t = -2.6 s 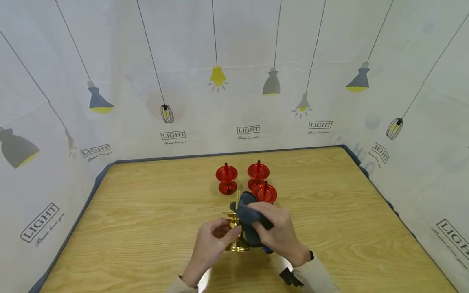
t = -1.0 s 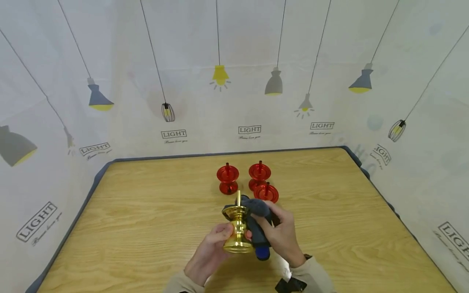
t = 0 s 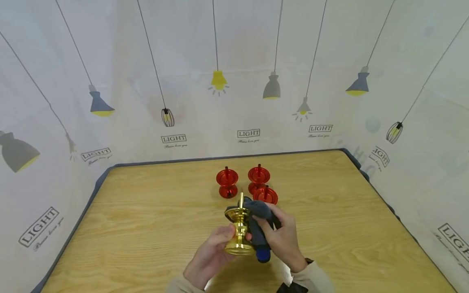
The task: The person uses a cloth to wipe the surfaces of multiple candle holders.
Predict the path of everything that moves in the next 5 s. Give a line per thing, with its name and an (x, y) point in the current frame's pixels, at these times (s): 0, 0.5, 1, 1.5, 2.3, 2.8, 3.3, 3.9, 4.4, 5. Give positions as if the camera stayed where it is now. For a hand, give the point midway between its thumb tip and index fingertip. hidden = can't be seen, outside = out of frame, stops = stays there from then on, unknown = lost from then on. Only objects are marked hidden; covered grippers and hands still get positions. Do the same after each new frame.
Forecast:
gold candle holder: (240, 229) (243, 227) (242, 228) (244, 226) (240, 233) (236, 231) (233, 233) (231, 218) (232, 224) (234, 224)
dark grey and blue cloth: (259, 225) (255, 218) (258, 220) (259, 219) (258, 227) (247, 219) (256, 231) (255, 233) (251, 240) (251, 238)
left hand: (243, 224) (245, 223) (243, 224) (243, 224) (242, 228) (243, 226) (236, 229) (234, 217) (235, 222) (236, 222)
right hand: (253, 208) (253, 207) (255, 207) (256, 206) (253, 210) (246, 213) (249, 214) (255, 212) (247, 220) (248, 219)

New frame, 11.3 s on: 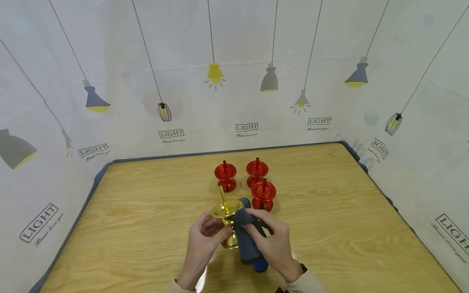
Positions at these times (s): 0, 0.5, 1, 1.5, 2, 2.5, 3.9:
gold candle holder: (229, 221) (231, 218) (228, 221) (230, 216) (229, 223) (228, 210) (229, 200)
dark grey and blue cloth: (248, 235) (251, 236) (250, 236) (249, 234) (250, 239) (261, 228) (334, 219)
left hand: (231, 216) (234, 217) (233, 216) (232, 215) (234, 219) (233, 210) (233, 197)
right hand: (244, 214) (246, 211) (244, 212) (245, 211) (244, 216) (265, 206) (328, 201)

